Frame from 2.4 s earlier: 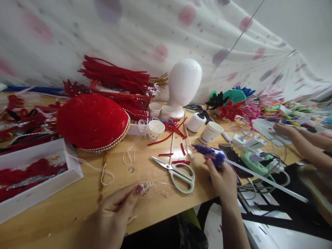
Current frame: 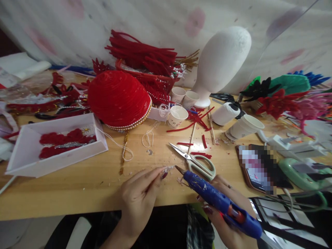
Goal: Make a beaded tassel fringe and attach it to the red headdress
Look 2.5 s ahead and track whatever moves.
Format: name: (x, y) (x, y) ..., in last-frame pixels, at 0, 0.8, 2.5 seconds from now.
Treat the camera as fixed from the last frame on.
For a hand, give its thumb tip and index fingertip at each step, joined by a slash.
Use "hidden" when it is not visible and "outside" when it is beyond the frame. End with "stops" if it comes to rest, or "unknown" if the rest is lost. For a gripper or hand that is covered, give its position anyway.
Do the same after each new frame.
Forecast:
white beaded tassel fringe: (168, 169) (167, 168) (150, 184)
blue hot glue gun: (218, 201) (216, 201) (196, 206)
left hand: (161, 174)/(166, 170) (160, 172)/(165, 168) (147, 172)/(141, 186)
right hand: (201, 202)/(202, 200) (199, 202)/(198, 200) (210, 241)/(185, 206)

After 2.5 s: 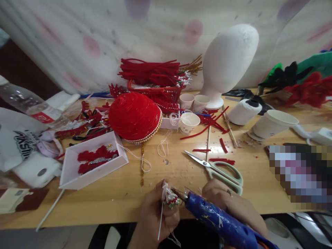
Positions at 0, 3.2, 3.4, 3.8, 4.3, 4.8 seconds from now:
white beaded tassel fringe: (170, 196) (172, 180) (174, 177) (177, 176) (177, 174) (180, 178)
blue hot glue gun: (220, 223) hidden (218, 196) (221, 195) (236, 215) (237, 217)
left hand: (166, 185)/(161, 198) (168, 176)/(168, 186) (168, 172)/(171, 182) (172, 172)/(178, 181) (173, 180)/(172, 174) (175, 185)/(179, 181)

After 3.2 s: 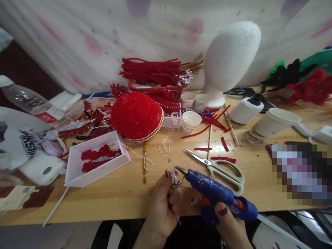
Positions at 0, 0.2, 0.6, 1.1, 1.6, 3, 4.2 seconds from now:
white beaded tassel fringe: (174, 178) (176, 175) (180, 174) (179, 172) (182, 175) (184, 178) (180, 174)
blue hot glue gun: hidden (219, 193) (222, 192) (235, 210) (231, 207) (239, 214) (229, 205)
left hand: (170, 173)/(170, 183) (170, 169)/(173, 180) (175, 170)/(180, 178) (175, 178)/(174, 172) (177, 183)/(181, 178) (178, 186)/(183, 178) (175, 179)/(178, 174)

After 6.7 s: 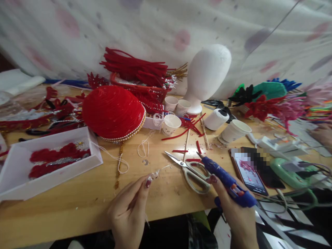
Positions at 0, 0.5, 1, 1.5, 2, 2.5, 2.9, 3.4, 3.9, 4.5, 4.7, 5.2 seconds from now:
white beaded tassel fringe: (154, 176) (154, 175) (154, 176) (142, 169) (136, 165) (137, 166) (139, 166) (140, 166) (141, 166) (141, 166) (138, 165) (138, 168)
blue hot glue gun: (226, 180) (234, 160) stops
scissors with pale green handles: (190, 171) (190, 171) (190, 171) (189, 170) (184, 183) (176, 201) (176, 200) (176, 199) (175, 198) (179, 195) (182, 193) (185, 180)
left hand: (148, 183)/(149, 177) (149, 182)/(147, 177) (149, 179)/(150, 174) (137, 166)/(140, 170) (133, 163)/(133, 170) (134, 164)/(132, 176) (136, 165)/(133, 176) (136, 166)/(135, 176) (138, 167)/(138, 173) (136, 165)/(136, 173) (135, 164)/(134, 171) (138, 167)/(133, 176)
right hand: (210, 173)/(210, 179) (222, 154)/(222, 164) (203, 190)/(202, 185) (199, 177)/(193, 173) unknown

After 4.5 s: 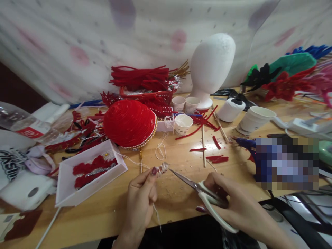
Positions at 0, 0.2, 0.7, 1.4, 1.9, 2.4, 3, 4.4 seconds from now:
white beaded tassel fringe: (162, 169) (159, 168) (160, 171) (203, 152) (205, 135) (197, 133) (195, 151) (234, 125)
scissors with pale green handles: (204, 194) (207, 192) (208, 178) stops
left hand: (158, 169)/(158, 176) (157, 168)/(157, 175) (160, 170)/(156, 179) (193, 152)/(183, 149) (172, 142)/(176, 138) (209, 136)/(205, 127) (250, 149)/(233, 145) (102, 132)/(86, 145)
right hand: (195, 205)/(209, 200) (204, 200)/(212, 196) (211, 181)/(209, 173) (237, 154)/(235, 166) (253, 140)/(241, 153) (254, 137)/(237, 151) (253, 153)/(238, 169) outside/(288, 158)

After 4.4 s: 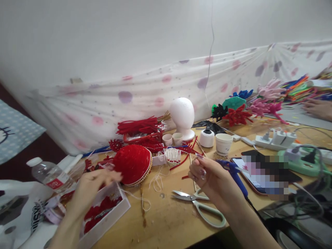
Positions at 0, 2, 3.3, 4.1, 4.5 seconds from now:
white beaded tassel fringe: (173, 156) (155, 168) (165, 184) stops
scissors with pale green handles: (199, 203) (197, 202) (179, 188) stops
left hand: (115, 170)/(106, 180) (155, 167)/(155, 165) (163, 176)/(167, 175) (164, 179)/(169, 177) (164, 179)/(169, 179)
right hand: (198, 156)/(198, 167) (205, 209)/(199, 204) (167, 201)/(170, 189) (169, 201)/(168, 188) (168, 197)/(169, 191)

